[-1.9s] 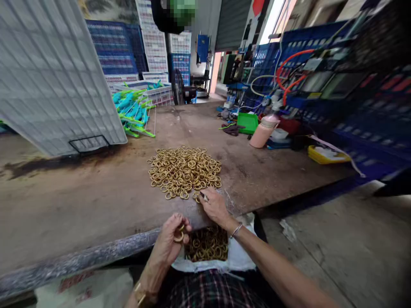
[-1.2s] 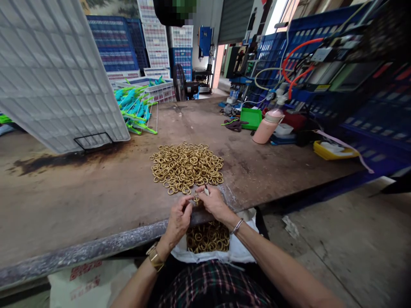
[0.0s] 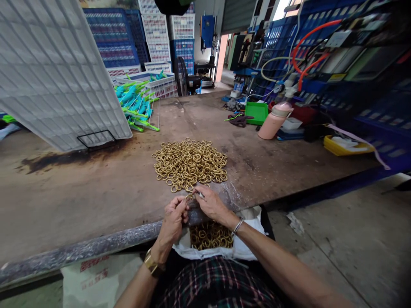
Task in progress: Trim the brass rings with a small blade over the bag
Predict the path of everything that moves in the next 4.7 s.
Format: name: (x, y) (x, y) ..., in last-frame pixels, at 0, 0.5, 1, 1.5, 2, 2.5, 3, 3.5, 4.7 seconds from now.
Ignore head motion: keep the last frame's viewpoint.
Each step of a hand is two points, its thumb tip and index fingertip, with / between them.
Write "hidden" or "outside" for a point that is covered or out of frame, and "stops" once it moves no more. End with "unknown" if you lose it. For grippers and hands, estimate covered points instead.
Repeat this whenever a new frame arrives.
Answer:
small blade: (200, 194) (198, 193) (201, 192) (193, 203) (198, 190) (197, 196) (197, 192) (197, 200) (198, 199)
left hand: (188, 198)/(187, 201) (189, 198)/(190, 202) (187, 198)/(186, 204) (187, 200)/(187, 207) (187, 203)/(187, 210) (180, 197)/(181, 206) (183, 201)/(182, 204) (184, 202)/(182, 203) (185, 203)/(183, 209)
right hand: (197, 194)/(192, 195) (191, 193)/(191, 200) (194, 191)/(190, 194) (197, 203)/(192, 202) (198, 193)/(195, 194) (188, 196)/(187, 200) (187, 194)/(188, 199) (188, 199)/(188, 205) (193, 200)/(190, 202)

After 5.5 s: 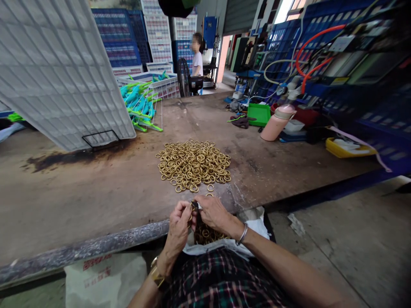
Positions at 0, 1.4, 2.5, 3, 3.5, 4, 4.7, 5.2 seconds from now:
small blade: (197, 206) (197, 208) (210, 185) (218, 198) (215, 210) (213, 208) (212, 214) (208, 217)
handful of brass rings: hidden hidden (187, 220) (201, 230) hidden hidden hidden hidden
brass ring: hidden hidden hidden (208, 203) (202, 213) (204, 215) (206, 212) (207, 213)
right hand: (200, 208)/(195, 206) (198, 212)/(194, 210) (214, 188)/(212, 183) (210, 200)/(210, 202) (206, 209)/(205, 209) (205, 209)/(205, 215) (210, 214)/(207, 217) (212, 220)/(205, 217)

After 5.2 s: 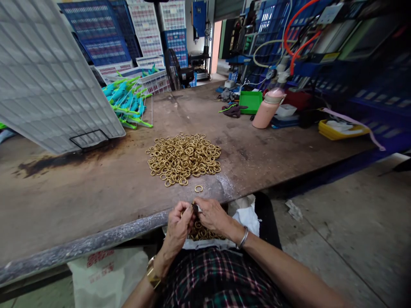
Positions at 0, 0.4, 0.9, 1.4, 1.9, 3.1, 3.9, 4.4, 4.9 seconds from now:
small blade: (197, 209) (198, 200) (199, 187) (203, 191) (196, 199) (198, 195) (194, 205) (188, 185) (184, 182)
handful of brass rings: hidden hidden (178, 224) (179, 220) (182, 218) hidden hidden (195, 236) hidden
brass ring: (198, 188) (198, 188) (197, 190) (195, 193) (187, 200) (187, 203) (187, 204) hidden hidden
left hand: (192, 205)/(191, 213) (193, 214)/(191, 223) (183, 208)/(183, 213) (183, 202)/(183, 206) (185, 199)/(186, 204) (187, 203)/(187, 210) (187, 205)/(187, 217) (197, 219)/(201, 225) (197, 216)/(199, 215)
right hand: (201, 211)/(195, 209) (205, 205)/(199, 199) (199, 189)/(200, 185) (198, 192)/(195, 190) (191, 199)/(188, 200) (190, 197)/(188, 202) (199, 208)/(193, 205) (189, 187)/(187, 181) (186, 184)/(185, 179)

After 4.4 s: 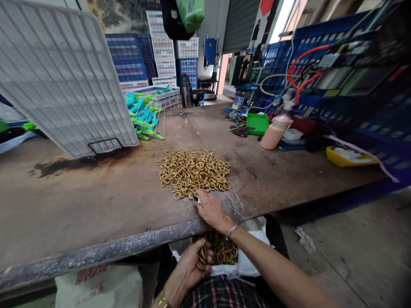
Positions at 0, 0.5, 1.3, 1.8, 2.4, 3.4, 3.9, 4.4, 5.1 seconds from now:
small blade: (197, 199) (193, 196) (207, 207) (208, 216) (206, 219) (200, 210) (197, 195) (204, 200) (200, 207)
brass ring: hidden hidden (197, 208) (197, 220) (196, 220) (201, 227) (189, 224) hidden hidden
brass ring: hidden hidden (195, 196) (195, 196) (195, 196) (195, 196) (195, 203) (194, 209) (191, 213)
left hand: (205, 238)/(209, 245) (205, 234)/(206, 234) (206, 235)/(208, 244) (195, 219)/(197, 228) (197, 221)/(197, 229) (201, 227)/(201, 237) (189, 220)/(189, 219) (190, 213)/(191, 207) (191, 211)/(193, 219)
right hand: (198, 202)/(196, 196) (195, 198)/(194, 193) (203, 208)/(200, 207) (199, 216)/(200, 220) (202, 220)/(199, 222) (206, 214)/(203, 211) (197, 197)/(199, 194) (198, 207)/(198, 207) (193, 208)/(195, 215)

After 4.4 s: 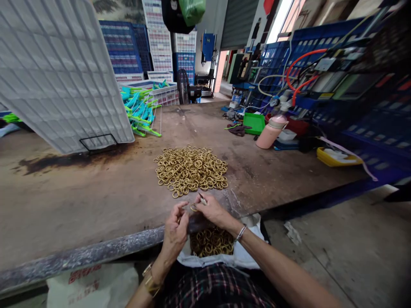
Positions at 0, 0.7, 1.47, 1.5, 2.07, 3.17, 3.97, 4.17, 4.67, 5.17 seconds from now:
small blade: (202, 198) (199, 205) (193, 214) (193, 214) (195, 187) (211, 200) (209, 208) (218, 224) (214, 227) (199, 216)
brass ring: (193, 208) (191, 212) (189, 211) (189, 211) (182, 218) hidden hidden hidden hidden hidden
brass ring: hidden hidden hidden hidden hidden (199, 197) (195, 215) (195, 218) (195, 213) (199, 210)
left hand: (190, 212)/(189, 206) (190, 210)/(192, 218) (190, 211)/(190, 220) (190, 212)/(191, 222) (184, 211)/(185, 213) unknown
right hand: (196, 206)/(196, 206) (192, 206)/(194, 213) (197, 214)/(193, 212) (198, 214)/(193, 212) (195, 188)/(194, 184) (203, 198)/(202, 203) (199, 209)/(201, 215) (204, 225)/(208, 229) (206, 227)/(202, 228) (207, 219)/(201, 217)

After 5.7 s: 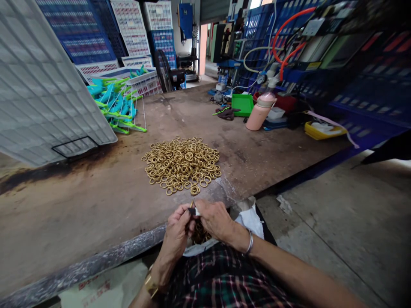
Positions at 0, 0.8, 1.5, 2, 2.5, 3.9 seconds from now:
small blade: (194, 211) (195, 211) (203, 190) (195, 188) (199, 189) (191, 200)
brass ring: (195, 189) (195, 189) (195, 189) (194, 192) (191, 191) (187, 196)
small bunch of brass rings: hidden hidden (185, 227) (180, 220) hidden hidden
left hand: (191, 208)/(194, 210) (192, 209)/(194, 217) (188, 209)/(190, 216) (182, 203)/(182, 207) unknown
right hand: (201, 211)/(197, 210) (202, 212)/(197, 210) (205, 194)/(200, 190) (199, 191)/(194, 185) (195, 188)/(191, 188) (195, 203)/(192, 203)

